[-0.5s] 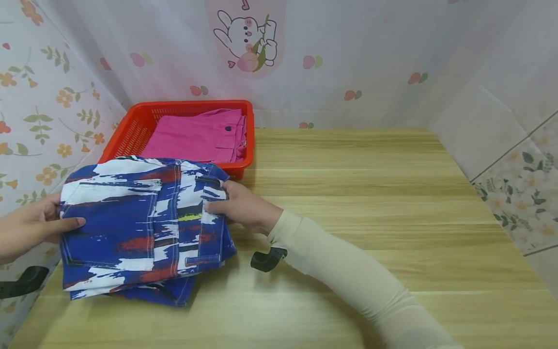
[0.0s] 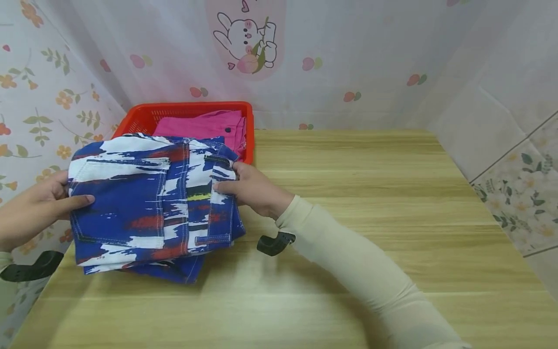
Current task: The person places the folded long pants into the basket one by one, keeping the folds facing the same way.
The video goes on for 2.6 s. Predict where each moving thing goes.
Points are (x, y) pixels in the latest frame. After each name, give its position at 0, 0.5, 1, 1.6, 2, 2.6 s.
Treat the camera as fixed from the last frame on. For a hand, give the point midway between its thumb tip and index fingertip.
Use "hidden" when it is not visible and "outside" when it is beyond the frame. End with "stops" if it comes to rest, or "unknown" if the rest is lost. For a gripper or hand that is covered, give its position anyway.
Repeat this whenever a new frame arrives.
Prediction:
folded blue pants with white and red pattern: (157, 206) (169, 179) (169, 175) (169, 170) (168, 169) hidden
left hand: (95, 182) (106, 158) (110, 156) (102, 152) (102, 154) unknown
right hand: (216, 178) (234, 151) (233, 146) (231, 142) (231, 142) unknown

